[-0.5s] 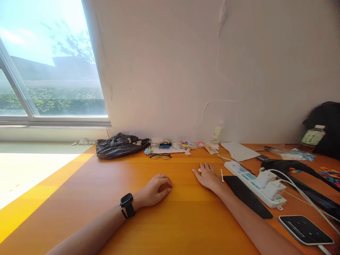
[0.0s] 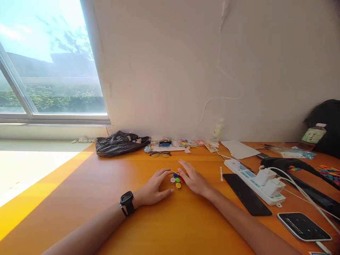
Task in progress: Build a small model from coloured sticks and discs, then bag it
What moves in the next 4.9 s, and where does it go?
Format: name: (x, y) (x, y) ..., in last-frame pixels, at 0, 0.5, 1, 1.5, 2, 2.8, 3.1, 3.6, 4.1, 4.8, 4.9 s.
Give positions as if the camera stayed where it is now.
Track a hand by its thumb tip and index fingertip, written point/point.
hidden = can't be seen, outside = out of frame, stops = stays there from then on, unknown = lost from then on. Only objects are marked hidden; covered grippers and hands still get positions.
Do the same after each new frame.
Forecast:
blue disc: (176, 176) (175, 175) hidden hidden hidden hidden (168, 178) stops
black disc: (213, 176) (213, 176) (200, 183) (186, 190) (187, 191) (174, 177) (173, 178) (170, 181) (163, 180) hidden hidden
yellow disc: (178, 186) (178, 185) (178, 185) (174, 190) (174, 189) (168, 187) (167, 186) (162, 181) hidden hidden hidden
green disc: (177, 180) (177, 181) (177, 181) hidden hidden hidden (164, 181) (159, 179) hidden hidden hidden
white disc: (173, 180) (173, 181) (173, 181) (168, 182) (168, 183) hidden hidden (158, 183) hidden hidden hidden
red disc: (211, 166) (211, 166) (201, 173) (191, 180) (180, 188) (172, 183) (170, 181) (166, 175) hidden hidden hidden
red stick: (220, 172) (220, 172) (197, 172) (170, 172) (170, 173) (177, 168) (179, 167) (191, 168) stops
yellow stick: (215, 167) (215, 167) hidden hidden hidden (177, 169) (177, 168) (188, 170) stops
green stick: (217, 172) (217, 172) (202, 176) (180, 182) hidden hidden hidden hidden hidden hidden (186, 184)
left hand: (172, 192)/(175, 174) (174, 199)/(178, 178) (174, 200)/(179, 179) (176, 208)/(184, 187) (179, 216)/(188, 199) (175, 197)/(180, 181) (172, 190)/(174, 176) (169, 183)/(169, 177) (168, 183)/(169, 180) stops
right hand: (181, 170)/(180, 161) (196, 168)/(203, 162) (178, 176)/(172, 171) (181, 177)/(174, 171) (185, 179)/(177, 182) (186, 176)/(181, 179) (181, 179)/(175, 178) (177, 189)/(168, 180) (176, 194)/(166, 180) (183, 175)/(182, 175) (184, 173)/(184, 176)

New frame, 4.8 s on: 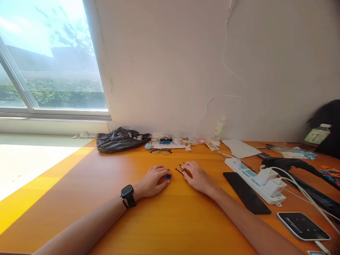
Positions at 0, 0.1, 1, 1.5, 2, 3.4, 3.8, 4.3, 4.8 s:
blue stick: (181, 167) (182, 168) (189, 159) (173, 174) (181, 165) (173, 174) (168, 179) stops
black stick: (179, 171) (180, 172) (187, 168) stops
green stick: hidden (188, 181) (190, 170) stops
right hand: (184, 172)/(182, 173) (185, 171)/(185, 173) (190, 164)/(189, 166) (180, 177)/(178, 181) (185, 168)/(180, 162) (178, 174)/(177, 176) (176, 179)/(173, 180) stops

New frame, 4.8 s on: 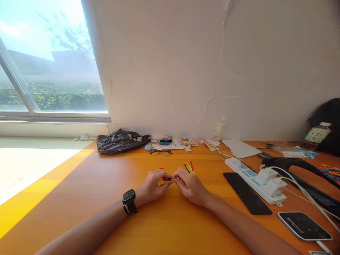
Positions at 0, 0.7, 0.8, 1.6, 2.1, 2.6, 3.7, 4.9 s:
blue disc: (169, 179) (171, 175) (171, 175) (168, 171) (164, 164) (161, 161) (173, 176) (175, 173)
blue stick: (168, 181) (172, 177) (172, 177) (169, 171) (164, 164) (160, 162) (171, 176) (173, 176)
left hand: (172, 181)/(173, 181) (172, 178)/(171, 177) (172, 178)/(171, 177) (171, 174)/(170, 173) (164, 164)/(167, 167) (159, 161)/(161, 162) (173, 180)/(173, 175) (173, 181)/(173, 174)
right hand: (176, 179)/(174, 181) (184, 170)/(177, 163) (184, 169)/(177, 166) (185, 164)/(184, 181) (185, 165)/(183, 179) (184, 166)/(182, 180) (174, 179)/(171, 175) (176, 172)/(178, 173)

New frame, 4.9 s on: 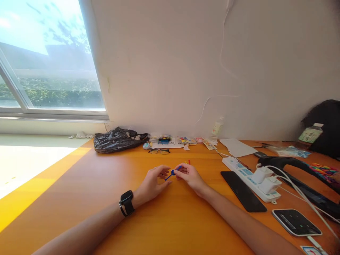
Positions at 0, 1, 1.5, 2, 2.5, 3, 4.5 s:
blue disc: (173, 172) (167, 162) (166, 162) (173, 164) (169, 165) stops
blue stick: (171, 175) (168, 164) (167, 163) (173, 163) (170, 165) stops
left hand: (171, 180)/(171, 173) (163, 175)/(164, 175) (163, 174)/(163, 175) (163, 174)/(164, 174) (162, 175)/(164, 174) (162, 174)/(164, 175) (161, 176)/(160, 175)
right hand: (174, 171)/(176, 172) (172, 182)/(167, 171) (172, 182)/(165, 171) (172, 182)/(165, 173) (173, 181)/(170, 172) (174, 180)/(173, 174) (187, 170)/(185, 158)

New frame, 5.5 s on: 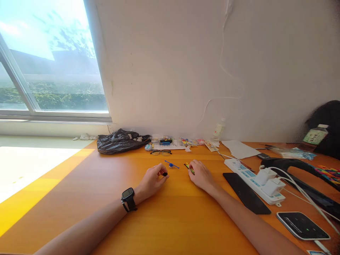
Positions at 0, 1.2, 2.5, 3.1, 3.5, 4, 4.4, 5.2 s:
black disc: (165, 174) (166, 173) (169, 176) (170, 178) (172, 178) (172, 175) (170, 171) (170, 171)
black stick: (187, 168) (185, 161) (168, 179) (169, 179) (175, 177) (174, 178) (172, 172) (171, 172)
left hand: (166, 176)/(166, 175) (169, 175)/(169, 172) (172, 180)/(174, 176) (170, 180)/(173, 179) (173, 181)/(176, 176) (172, 177)/(173, 174) (170, 173)/(171, 171) (170, 173)/(170, 171)
right hand: (191, 169)/(190, 170) (186, 164)/(185, 160) (176, 178)/(173, 178) (176, 179)/(174, 180) (178, 176)/(176, 180) (182, 170)/(177, 160) (185, 164)/(190, 186) (186, 163)/(184, 184)

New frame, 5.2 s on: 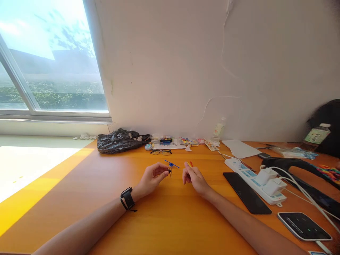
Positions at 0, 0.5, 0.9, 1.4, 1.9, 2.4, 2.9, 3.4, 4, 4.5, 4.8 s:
black disc: (169, 171) (170, 171) (170, 172) (171, 175) (172, 175) (172, 179) (171, 175) (169, 174) (170, 168) stops
black stick: (171, 172) (172, 174) (172, 172) (173, 176) (170, 177) (172, 180) (171, 173) (170, 173) (169, 166) stops
left hand: (170, 173)/(170, 171) (170, 173)/(170, 171) (170, 173)/(170, 172) (172, 179)/(170, 178) (168, 178)/(170, 179) (168, 178)/(170, 178) (166, 174)/(167, 176) (167, 175)/(167, 177) (170, 183)/(173, 174) (167, 179)/(170, 172) (160, 173)/(163, 172)
right hand: (186, 163)/(184, 183) (178, 170)/(176, 174) (176, 174)/(173, 173) (175, 175)/(171, 174) (176, 177)/(173, 174) (181, 182)/(178, 180) (181, 174)/(177, 174) (180, 176)/(177, 178) (178, 180)/(172, 176) (177, 182)/(172, 174) (174, 184)/(169, 179)

